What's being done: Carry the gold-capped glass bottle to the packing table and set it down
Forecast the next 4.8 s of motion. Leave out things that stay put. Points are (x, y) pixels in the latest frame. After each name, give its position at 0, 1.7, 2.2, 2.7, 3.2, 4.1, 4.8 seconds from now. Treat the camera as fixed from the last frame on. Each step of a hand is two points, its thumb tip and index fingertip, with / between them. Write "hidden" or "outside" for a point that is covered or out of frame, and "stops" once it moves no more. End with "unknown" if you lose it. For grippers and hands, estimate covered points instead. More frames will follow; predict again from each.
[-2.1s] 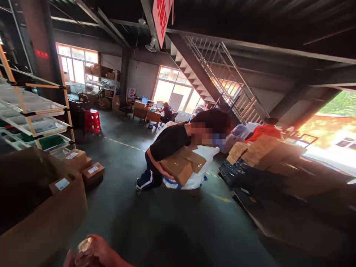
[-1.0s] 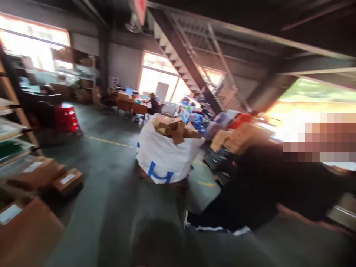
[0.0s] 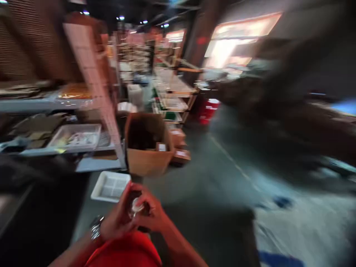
gold-capped glass bottle: (136, 208) outside outside outside outside outside outside
left hand: (135, 225)/(127, 188) outside outside outside outside outside outside
right hand: (130, 228)/(132, 210) outside outside unknown

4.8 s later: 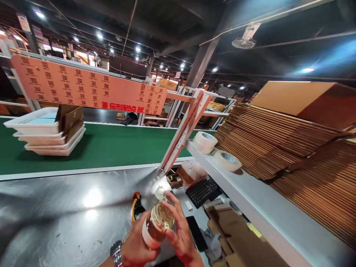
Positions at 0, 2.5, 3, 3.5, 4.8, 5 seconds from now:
gold-capped glass bottle: (157, 225) hidden outside (159, 230) (186, 187) (185, 187)

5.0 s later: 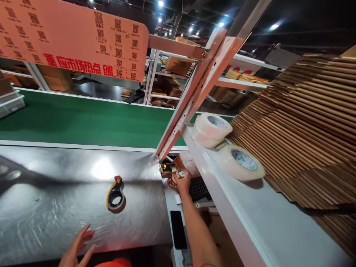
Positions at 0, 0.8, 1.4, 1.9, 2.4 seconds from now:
left hand: (92, 244)/(91, 225) (100, 235)/(101, 218) (101, 232)/(102, 216) (103, 237)/(106, 221) (103, 242)/(107, 224)
right hand: (174, 173)/(181, 171) (174, 175)/(181, 171) (172, 174)/(183, 172) (174, 211)/(178, 205) (175, 233)/(183, 226)

